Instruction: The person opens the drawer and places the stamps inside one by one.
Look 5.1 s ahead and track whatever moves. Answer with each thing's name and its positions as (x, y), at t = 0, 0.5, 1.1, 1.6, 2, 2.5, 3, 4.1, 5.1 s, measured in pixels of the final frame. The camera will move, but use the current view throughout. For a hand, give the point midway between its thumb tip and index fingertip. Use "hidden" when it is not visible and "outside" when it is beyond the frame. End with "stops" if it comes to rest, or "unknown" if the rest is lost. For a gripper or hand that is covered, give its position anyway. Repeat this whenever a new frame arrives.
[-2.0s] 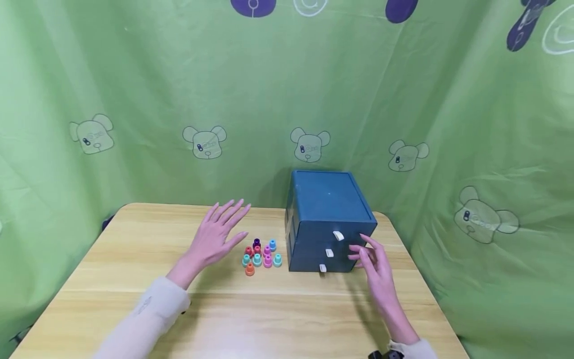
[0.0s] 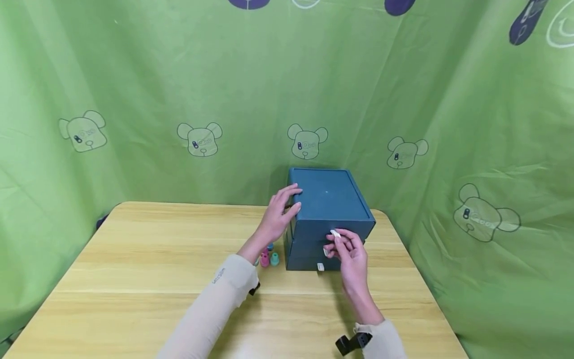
dark blue top drawer with white pull tab: (334, 231) (334, 232) (334, 233) (335, 237) (337, 241) (338, 245) (340, 249) (342, 254) (341, 256)
right hand: (350, 232) (350, 233) (351, 235) (352, 240) (353, 245) (355, 252) (356, 257) (358, 266) (358, 268)

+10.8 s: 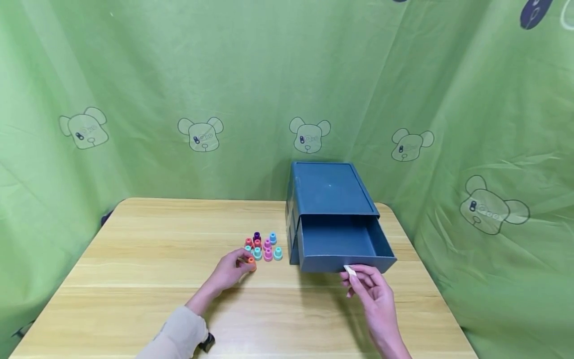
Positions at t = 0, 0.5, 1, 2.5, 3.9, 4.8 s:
orange stamp: (252, 264) (257, 264) (266, 250) (311, 220) (347, 223) (355, 228)
left hand: (269, 263) (275, 260) (283, 246) (327, 218) (362, 220) (368, 225)

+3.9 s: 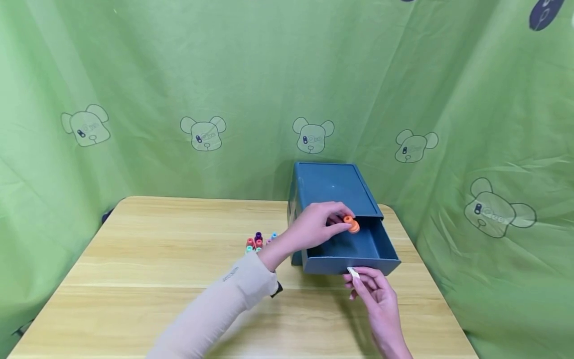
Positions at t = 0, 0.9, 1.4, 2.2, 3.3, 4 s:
orange stamp: (352, 224) (359, 230) (356, 239) (352, 241) stops
left hand: (366, 222) (372, 227) (371, 236) (369, 238) (371, 226) (328, 210)

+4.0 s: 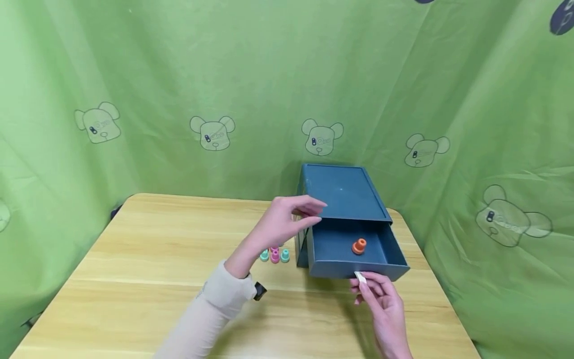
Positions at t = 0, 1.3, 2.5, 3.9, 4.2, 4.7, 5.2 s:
mint green stamp: (255, 252) (255, 252) (256, 254) (268, 238) (274, 233) (287, 223) (304, 221)
left hand: (336, 213) (276, 238) (274, 249) (280, 230) (286, 226) (297, 217) (313, 215)

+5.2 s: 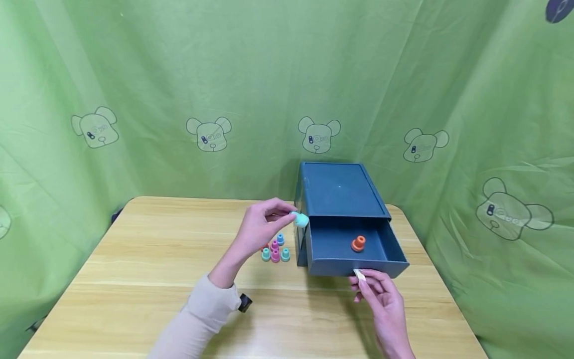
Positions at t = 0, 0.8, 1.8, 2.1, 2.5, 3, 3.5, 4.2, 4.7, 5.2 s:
mint green stamp: (300, 219) (341, 229) (346, 239) (343, 240) (340, 243) stops
left hand: (310, 214) (349, 226) (359, 235) (359, 237) (358, 238) (359, 236) (342, 223) (297, 228) (283, 241) (282, 249)

